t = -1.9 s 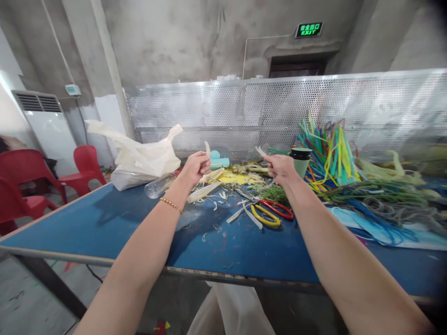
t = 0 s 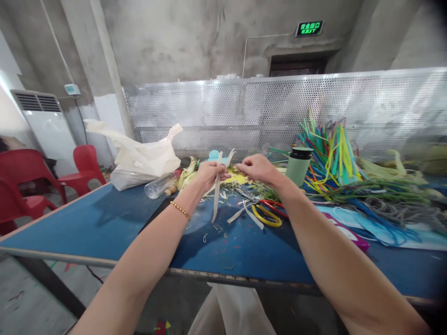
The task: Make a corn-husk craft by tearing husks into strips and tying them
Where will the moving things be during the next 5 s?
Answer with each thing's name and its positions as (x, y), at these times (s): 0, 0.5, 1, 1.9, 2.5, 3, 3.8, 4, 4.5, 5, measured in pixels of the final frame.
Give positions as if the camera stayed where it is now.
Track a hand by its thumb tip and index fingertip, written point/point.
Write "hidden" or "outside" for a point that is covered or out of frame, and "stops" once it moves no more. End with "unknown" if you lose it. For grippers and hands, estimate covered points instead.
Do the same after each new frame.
scissors with red and yellow handles: (264, 209) (265, 211) (269, 201) (261, 182) (261, 181) (261, 181) (259, 182) (259, 181) (261, 174) (261, 175)
narrow pale corn-husk strips: (218, 184) (214, 183) (214, 186) (210, 182) (210, 182) (212, 185) (211, 187) (211, 189) (214, 188) (222, 197)
left hand: (227, 168)/(226, 168) (226, 167)/(222, 167) (226, 170)/(222, 170) (220, 169)/(215, 168) (222, 170)/(218, 170) (224, 171)/(221, 172) (229, 174)/(225, 175) (231, 177)/(229, 178) (232, 174)/(229, 176) (244, 180)/(245, 185)
right hand: (237, 170)/(245, 176) (263, 210)/(260, 206) (266, 203)/(261, 201) (244, 183)/(250, 178) (244, 182)/(248, 182) (244, 180)/(247, 181) (243, 184)/(245, 179) (242, 183)/(244, 179) (245, 173)/(248, 172) (246, 173)/(247, 163)

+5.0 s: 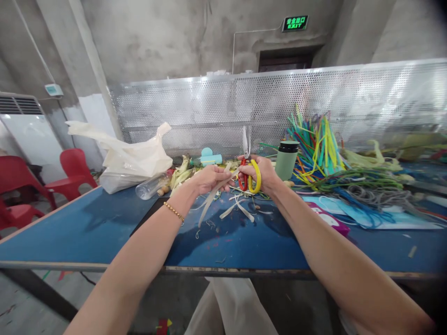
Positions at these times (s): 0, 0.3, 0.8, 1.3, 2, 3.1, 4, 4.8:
scissors with red and yellow handles: (249, 169) (244, 170) (247, 168) (244, 167) (244, 167) (229, 230) stops
narrow pale corn-husk strips: (213, 194) (216, 194) (215, 193) (217, 194) (209, 193) (193, 146) (202, 148) (204, 149)
knotted corn-husk piece: (237, 206) (237, 206) (237, 206) (237, 206) (237, 206) hidden (240, 190) (230, 190)
left hand: (234, 176)/(235, 180) (236, 178)/(237, 184) (234, 177)/(234, 184) (234, 173)/(237, 184) (234, 177)/(235, 187) (196, 158)/(196, 157) (203, 159)/(203, 160) (206, 158)/(204, 160)
right hand: (235, 169)/(237, 159) (233, 172)/(231, 161) (234, 166)/(235, 157) (233, 169)/(232, 158) (235, 168)/(233, 157) (230, 208)/(225, 206) (236, 180)/(234, 183) (224, 176)/(224, 179)

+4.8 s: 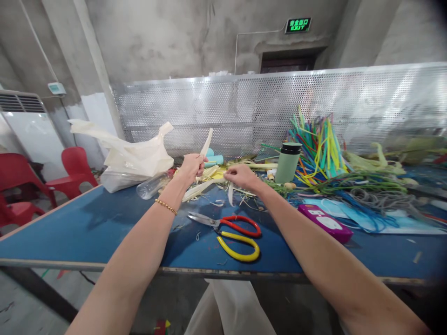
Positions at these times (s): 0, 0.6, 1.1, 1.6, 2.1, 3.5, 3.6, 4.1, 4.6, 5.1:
narrow pale corn-husk strips: (205, 149) (208, 150) (210, 150) (212, 151) (213, 152) (227, 169) (222, 164) (233, 165) (206, 152) (225, 155)
left hand: (207, 158)/(206, 160) (207, 161)/(208, 162) (208, 162)/(209, 165) (208, 163)/(211, 166) (209, 163)/(211, 166) (224, 178)/(228, 180) (221, 173)/(224, 175) (232, 173)/(236, 176) (209, 162)/(210, 161) (225, 164)/(226, 168)
right hand: (225, 177)/(225, 180) (253, 170)/(250, 169) (217, 206)/(220, 203) (249, 193)/(251, 193) (253, 183)/(250, 183) (277, 139)/(271, 139) (279, 137)/(274, 136) (252, 143)/(250, 143) (279, 137)/(274, 136) (231, 157)/(233, 167)

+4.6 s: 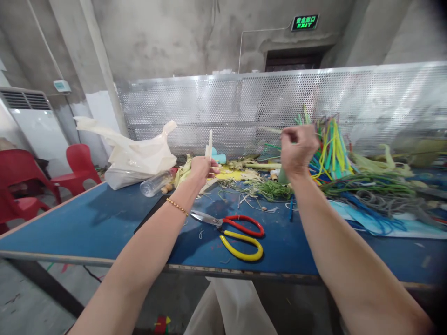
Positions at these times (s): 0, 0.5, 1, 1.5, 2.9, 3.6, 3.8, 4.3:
narrow pale corn-husk strips: (210, 152) (229, 155) (239, 161) (242, 166) (242, 157) hidden hidden hidden
wide pale corn husk: (202, 189) (202, 189) (202, 189) (202, 189) (231, 151) (230, 146) (232, 143) (228, 143)
left hand: (212, 162)/(214, 161) (228, 164)/(230, 168) (236, 171)/(237, 177) (207, 176)/(204, 178) (230, 166)/(223, 169) (228, 169)/(222, 171) (228, 172)/(225, 175) (225, 177)/(219, 178)
right hand: (284, 138)/(279, 136) (235, 157)/(237, 167) (235, 157)/(239, 161) (241, 154)/(242, 158) (228, 163)/(236, 168) (226, 166)/(232, 172) (230, 165)/(236, 172) (227, 169)/(238, 175)

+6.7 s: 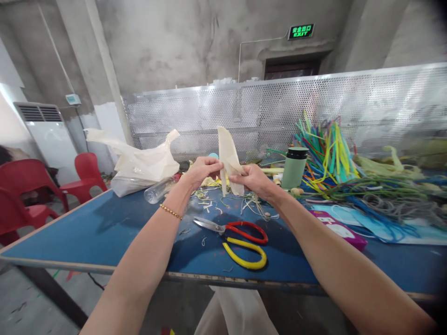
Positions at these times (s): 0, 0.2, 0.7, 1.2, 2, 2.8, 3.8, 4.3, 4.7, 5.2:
wide pale corn husk: (230, 159) (233, 164) (274, 141) (237, 155) (229, 154) (230, 153) (233, 148) (234, 148) (233, 149) (235, 152)
thin corn-husk strip: (223, 181) (211, 174) (179, 161) (224, 161) (220, 168) (221, 169) (223, 163) stops
left hand: (226, 165)/(222, 172) (213, 162)/(212, 166) (183, 161)/(180, 161) (238, 169)/(230, 172) (236, 170)/(228, 172) (240, 169)/(231, 175) (233, 173)/(229, 176) (232, 176)/(227, 178) (233, 175)/(226, 176) (233, 172)/(227, 175)
right hand: (227, 178)/(232, 181) (229, 180)/(234, 181) (257, 158)/(260, 164) (229, 173)/(236, 174) (233, 171)/(238, 172) (235, 172)/(243, 173) (235, 173)/(239, 177) (232, 176)/(235, 179) (230, 176)/(237, 175) (232, 173)/(238, 177)

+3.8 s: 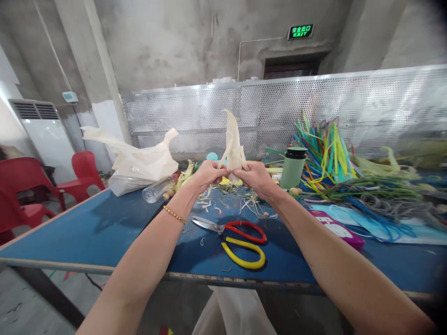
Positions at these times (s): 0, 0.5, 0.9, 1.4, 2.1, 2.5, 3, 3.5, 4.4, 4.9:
wide pale corn husk: (233, 147) (233, 147) (232, 149) (234, 151) (235, 146) (235, 148) (233, 150) (231, 147) (228, 151) (227, 157)
left hand: (232, 173)/(228, 175) (231, 175)/(227, 178) (233, 174)/(225, 176) (233, 172)/(226, 175) (230, 175)/(228, 178) (230, 178)/(228, 181) (230, 180)/(225, 181) (232, 177)/(226, 176) (234, 167)/(229, 172) (229, 164)/(224, 171)

